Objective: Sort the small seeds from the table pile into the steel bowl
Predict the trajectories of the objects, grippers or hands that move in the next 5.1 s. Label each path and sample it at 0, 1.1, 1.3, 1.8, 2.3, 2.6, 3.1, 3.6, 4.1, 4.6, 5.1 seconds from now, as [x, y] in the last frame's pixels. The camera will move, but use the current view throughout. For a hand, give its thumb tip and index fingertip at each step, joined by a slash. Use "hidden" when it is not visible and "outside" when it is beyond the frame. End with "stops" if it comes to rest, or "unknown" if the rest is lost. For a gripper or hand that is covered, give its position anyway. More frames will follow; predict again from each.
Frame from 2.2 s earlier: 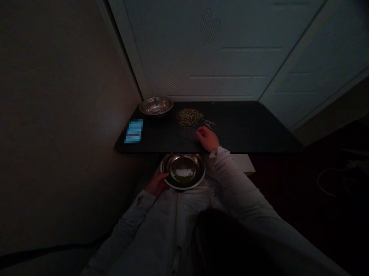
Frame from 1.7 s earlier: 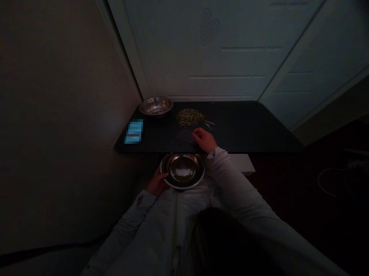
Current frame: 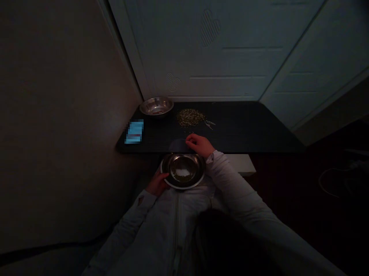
clear plastic scraper: [178, 146] [190, 134] [190, 133] [189, 132] [203, 130] [208, 128] [211, 130] [209, 120] [217, 107] [193, 119] [188, 123]
right hand: [186, 143]/[186, 142] [194, 136]/[196, 136] [195, 136]/[197, 136] [194, 136]/[196, 136] [209, 131]/[210, 132] [214, 129]/[215, 129] [216, 129]/[215, 129] [214, 120]/[213, 120] [224, 110]/[226, 110] [201, 120]/[200, 119] [195, 124]/[194, 122]

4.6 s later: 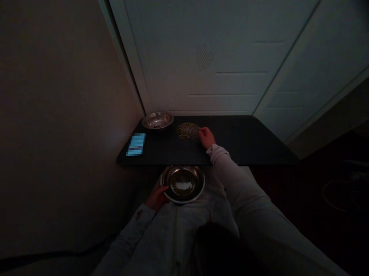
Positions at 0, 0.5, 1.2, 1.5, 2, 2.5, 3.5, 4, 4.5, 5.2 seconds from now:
clear plastic scraper: [193, 132] [188, 135] [186, 136] [185, 137] [185, 139] [182, 142] [182, 145] stops
right hand: [200, 132]/[199, 131] [195, 136]/[194, 134] [193, 137]/[191, 136] [192, 138]/[191, 137] [191, 139]/[190, 137] [190, 142]/[188, 140] [189, 144]/[188, 143] [189, 145]/[187, 144] [190, 144]/[188, 143] [188, 146]/[187, 146]

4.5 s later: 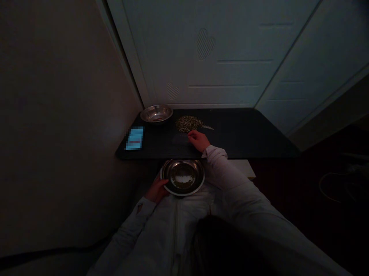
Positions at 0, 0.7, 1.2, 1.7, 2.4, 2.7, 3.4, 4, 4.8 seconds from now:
steel bowl with green seeds: [182, 177] [182, 177] [182, 177] [181, 177] [181, 171] [175, 176] [169, 180] [167, 176] [169, 175]
clear plastic scraper: [180, 139] [179, 141] [180, 141] [179, 141] [184, 133] [179, 139] [172, 145] [171, 149] [167, 150]
left hand: [169, 179]/[168, 169] [170, 180]/[169, 170] [170, 180]/[167, 167] [168, 180]/[166, 169] [167, 172]/[168, 168] [162, 178]/[164, 172] [155, 180]/[159, 175] [154, 177]/[157, 169] [156, 177]/[159, 171]
right hand: [189, 138]/[187, 137] [187, 140]/[186, 140] [188, 140]/[186, 140] [186, 140]/[185, 140] [192, 132]/[192, 132] [190, 138]/[190, 138] [178, 143]/[181, 144] [176, 148]/[177, 147] [175, 148]/[177, 146]

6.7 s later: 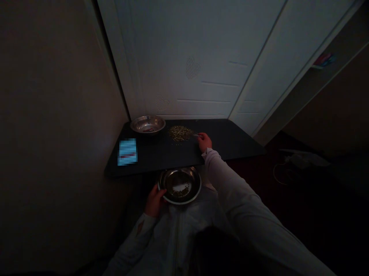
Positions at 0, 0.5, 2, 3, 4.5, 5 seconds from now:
clear plastic scraper: [191, 139] [188, 140] [185, 143] [191, 146] [183, 148] [176, 150]
right hand: [198, 138]/[197, 135] [195, 140]/[193, 137] [191, 142]/[189, 139] [198, 146]/[196, 143] [190, 149]/[187, 146] [183, 152]/[179, 150]

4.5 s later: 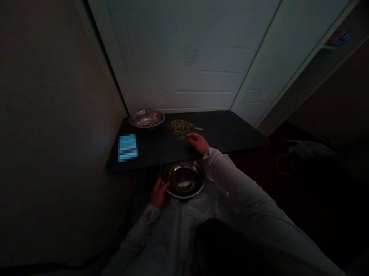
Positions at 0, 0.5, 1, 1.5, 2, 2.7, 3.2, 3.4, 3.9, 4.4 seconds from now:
clear plastic scraper: [180, 140] [173, 143] [191, 144] [190, 149] [184, 151] [179, 153] [179, 151] [178, 151] [184, 148] [188, 135]
left hand: [169, 181]/[167, 174] [170, 182]/[169, 175] [168, 182]/[167, 175] [167, 181]/[166, 175] [167, 182]/[165, 174] [164, 184]/[161, 176] [164, 183]/[161, 177] [164, 183]/[162, 177] [163, 184]/[161, 178] [165, 187]/[162, 180]
right hand: [188, 141]/[185, 138] [180, 144]/[177, 142] [198, 145]/[195, 142] [198, 149]/[196, 146] [193, 151]/[190, 148] [188, 154]/[185, 151] [189, 152]/[185, 149] [188, 153]/[184, 150] [192, 149]/[189, 146] [196, 135]/[193, 132]

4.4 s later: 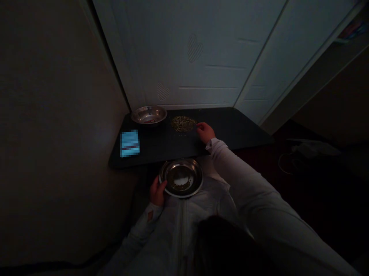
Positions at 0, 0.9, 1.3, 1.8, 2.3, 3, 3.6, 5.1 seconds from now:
clear plastic scraper: [190, 130] [185, 134] [186, 136] [183, 138] [179, 142] [178, 149] [176, 138] [201, 132]
right hand: [198, 130]/[195, 127] [194, 134]/[191, 130] [195, 137]/[191, 134] [192, 139]/[188, 136] [189, 143]/[185, 140] [187, 150]/[184, 148] [184, 141]/[183, 138] [209, 133]/[207, 130]

